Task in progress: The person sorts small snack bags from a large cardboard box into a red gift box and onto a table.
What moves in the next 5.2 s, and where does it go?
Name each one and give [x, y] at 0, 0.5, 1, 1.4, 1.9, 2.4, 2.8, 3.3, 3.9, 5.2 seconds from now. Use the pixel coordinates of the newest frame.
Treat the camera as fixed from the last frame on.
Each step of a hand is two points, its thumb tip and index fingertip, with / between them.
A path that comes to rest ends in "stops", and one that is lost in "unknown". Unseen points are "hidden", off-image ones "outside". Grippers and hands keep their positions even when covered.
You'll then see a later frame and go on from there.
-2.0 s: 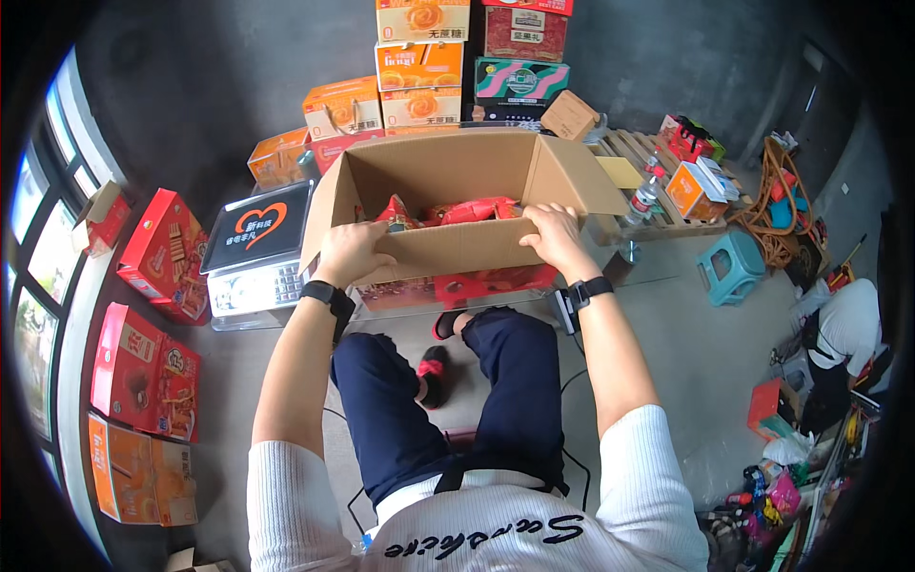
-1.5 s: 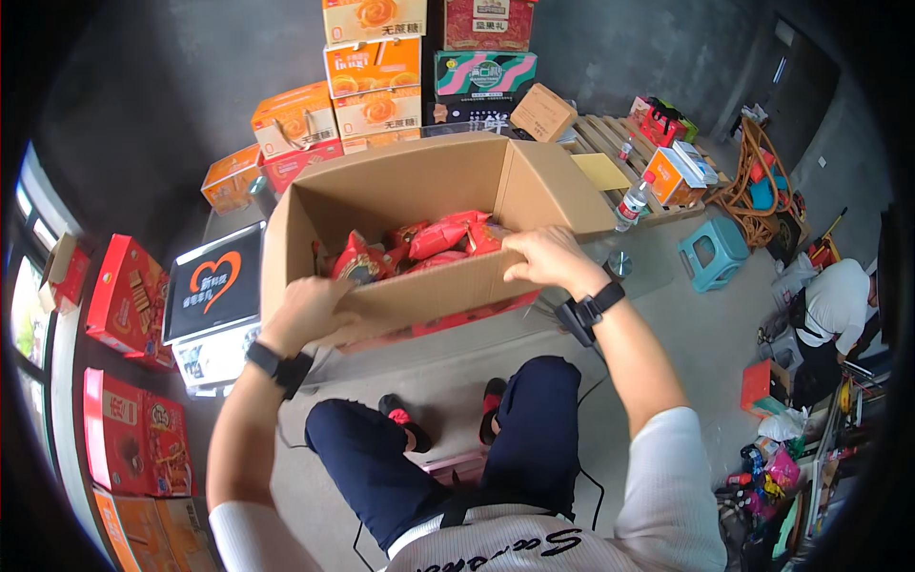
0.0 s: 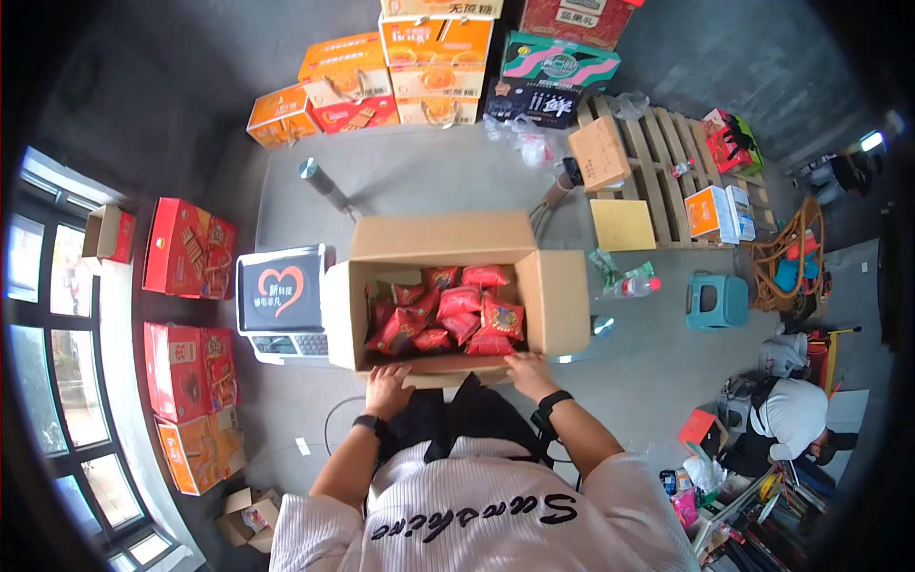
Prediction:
red snack bag: [502, 316] [502, 316] [502, 316] [505, 313] [513, 279] [502, 279] stops
red snack bag: [396, 332] [400, 333] [403, 334] [406, 335] [411, 300] [399, 297] [399, 297] [399, 297] hidden [393, 297]
red snack bag: hidden hidden hidden hidden hidden hidden [472, 315] [465, 285] stops
left hand: [413, 389]/[408, 367] [396, 362]/[385, 323] [423, 345]/[409, 323] [416, 352]/[383, 327] [416, 311]/[387, 297] [416, 342]/[397, 316] [408, 344]/[396, 322] [404, 344]/[403, 325] [408, 321]/[393, 308] [410, 309]/[389, 301]
right hand: [509, 373]/[507, 360] [476, 384]/[481, 372] [497, 375]/[505, 371] [496, 347]/[516, 314] [521, 286]/[535, 284] [444, 296]/[442, 287] [479, 310]/[493, 294] [427, 310]/[422, 293] [438, 309]/[434, 298] [431, 291]/[436, 285]

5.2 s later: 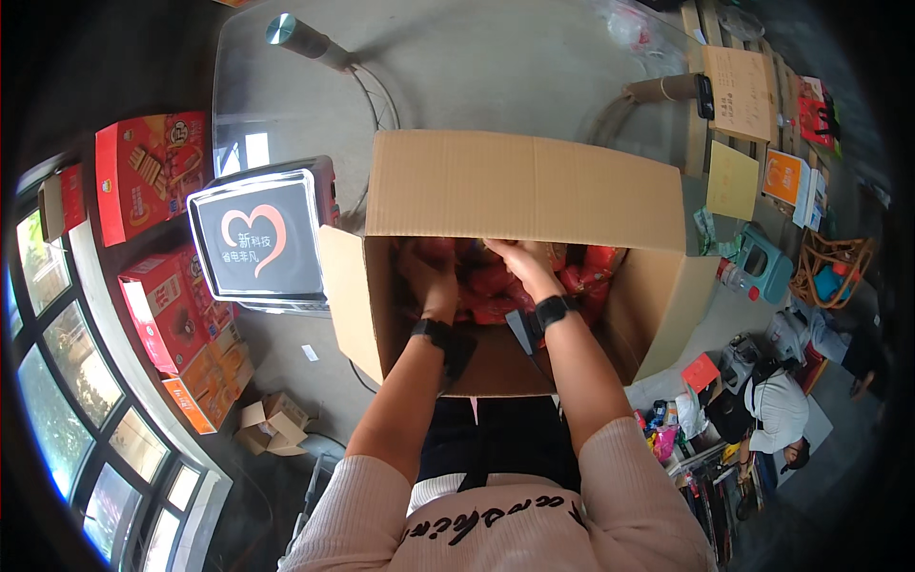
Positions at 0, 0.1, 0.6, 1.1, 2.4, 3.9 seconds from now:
red snack bag: hidden hidden hidden [509, 268] [479, 252] [497, 244]
left hand: [451, 252]/[420, 238] [455, 242]/[425, 230] [465, 301]/[432, 255] [464, 319]/[433, 277] [443, 317]/[441, 295] [480, 259]/[499, 223]
right hand: [488, 234]/[495, 222] [488, 221]/[494, 212] [505, 284]/[490, 256] [510, 280]/[521, 255] [493, 309]/[493, 287] [565, 342]/[574, 306]

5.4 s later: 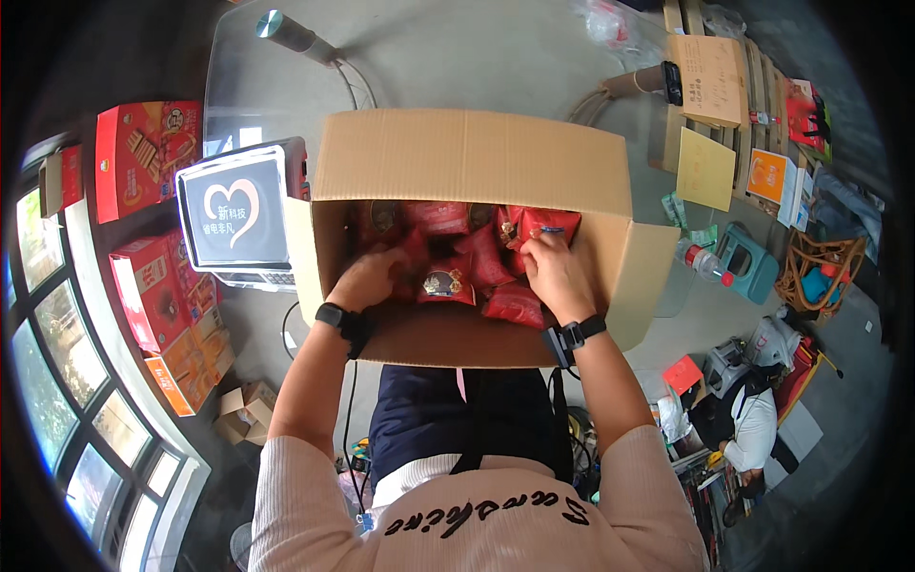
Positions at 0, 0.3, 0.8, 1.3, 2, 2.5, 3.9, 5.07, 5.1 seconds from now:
red snack bag: [440, 217] [440, 217] [440, 217] [440, 217] [440, 217] [440, 217] [446, 218] [466, 216] [466, 216]
red snack bag: [446, 282] [454, 281] [448, 300] [446, 301] stops
red snack bag: [486, 257] [486, 257] [486, 257] [478, 254] [462, 255] [463, 263] stops
left hand: [399, 278]/[411, 264] [444, 287]/[457, 267] [441, 300]/[453, 291] [466, 294]/[471, 285] [402, 263]/[411, 247] [443, 285]/[441, 245] [441, 273]/[445, 244] [454, 262]/[451, 230] [450, 265]/[444, 239]
right hand: [528, 259]/[527, 251] [505, 321]/[517, 284] [533, 320]/[531, 291] [503, 271]/[507, 258] [475, 268]/[475, 246] [461, 275]/[460, 245] [465, 231]/[465, 188] [523, 233]/[530, 214] [531, 232]/[541, 211]

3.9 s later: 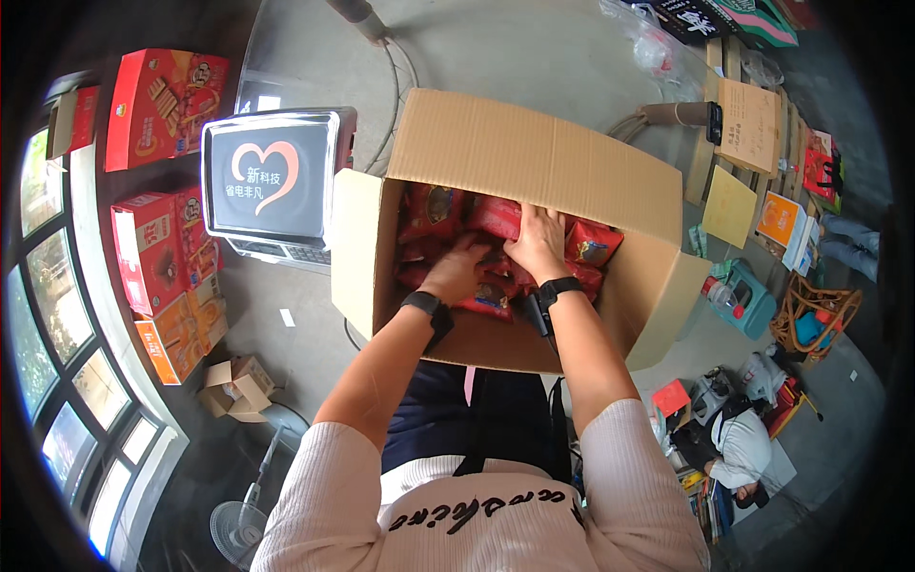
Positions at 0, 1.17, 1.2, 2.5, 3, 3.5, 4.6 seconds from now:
red snack bag: [592, 243] [596, 239] [595, 238] [582, 227] [601, 247] [591, 236] [599, 245]
red snack bag: [497, 217] [518, 219] [518, 219] [518, 219] hidden hidden [513, 222]
left hand: [482, 271]/[491, 243] [500, 262]/[500, 230] [496, 265]/[493, 238] [496, 319]/[489, 294] [560, 248]/[544, 204] [545, 238]/[535, 209] [516, 279]/[494, 230]
right hand: [513, 233]/[521, 190] [569, 243]/[580, 226] [577, 244]/[591, 226] [562, 240]/[585, 202] [593, 243]/[600, 236] [592, 218]/[575, 231] [528, 226]/[537, 225]

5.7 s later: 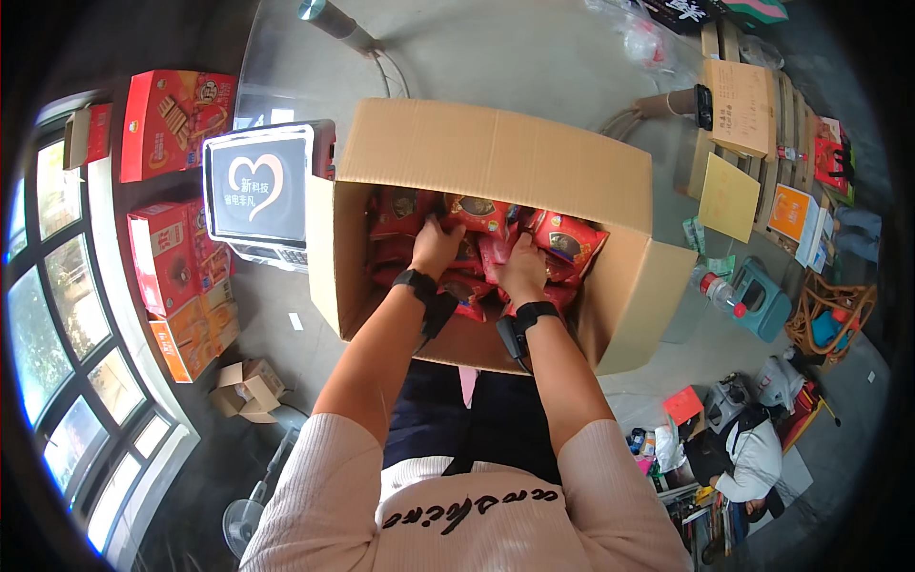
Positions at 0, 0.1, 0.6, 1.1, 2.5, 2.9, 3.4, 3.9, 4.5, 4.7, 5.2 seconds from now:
red snack bag: [400, 212] [400, 212] [400, 212] [400, 212] [407, 206] [402, 209] [373, 237] [373, 237] hidden hidden hidden
red snack bag: [465, 297] [465, 297] [463, 293] [464, 285] [443, 282] [443, 282] [443, 282] [443, 282] hidden hidden hidden
left hand: [460, 228]/[439, 223] [455, 242]/[432, 230] [458, 297]/[442, 278] [451, 296]/[448, 266] [416, 228]/[410, 181] [420, 254]/[411, 203] [363, 303]/[332, 268] [350, 280]/[321, 260] [355, 318]/[355, 317] [336, 301]/[338, 300] [325, 297]/[350, 284]
right hand: [494, 267]/[522, 241] [497, 270]/[524, 243] [489, 285]/[488, 277] [472, 304]/[483, 269] [535, 309]/[539, 286] [526, 327]/[530, 310] [602, 341]/[610, 337] [631, 331]/[623, 327] [579, 351]/[602, 318] [579, 359]/[597, 313] [587, 360]/[592, 335]

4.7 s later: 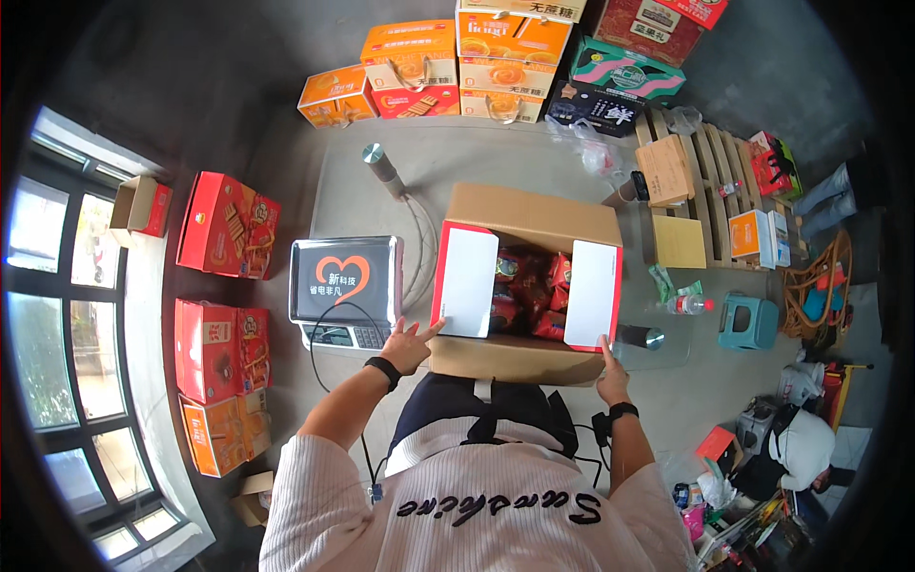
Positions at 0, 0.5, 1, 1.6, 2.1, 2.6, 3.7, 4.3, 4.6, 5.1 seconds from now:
left hand: [417, 359]/[417, 360] [408, 355]/[427, 346] [445, 334]/[437, 307] [447, 341]/[429, 306] [441, 339]/[433, 309] [452, 359]/[432, 370] [447, 326]/[447, 336] [476, 341]/[476, 335] [481, 359]/[477, 340] [481, 368]/[460, 345]
right hand: [603, 380]/[605, 339] [608, 368]/[606, 352] [600, 331]/[625, 327] [599, 233]/[609, 236] [608, 283]/[612, 265] [610, 310]/[619, 283] [625, 268]/[629, 275] unknown

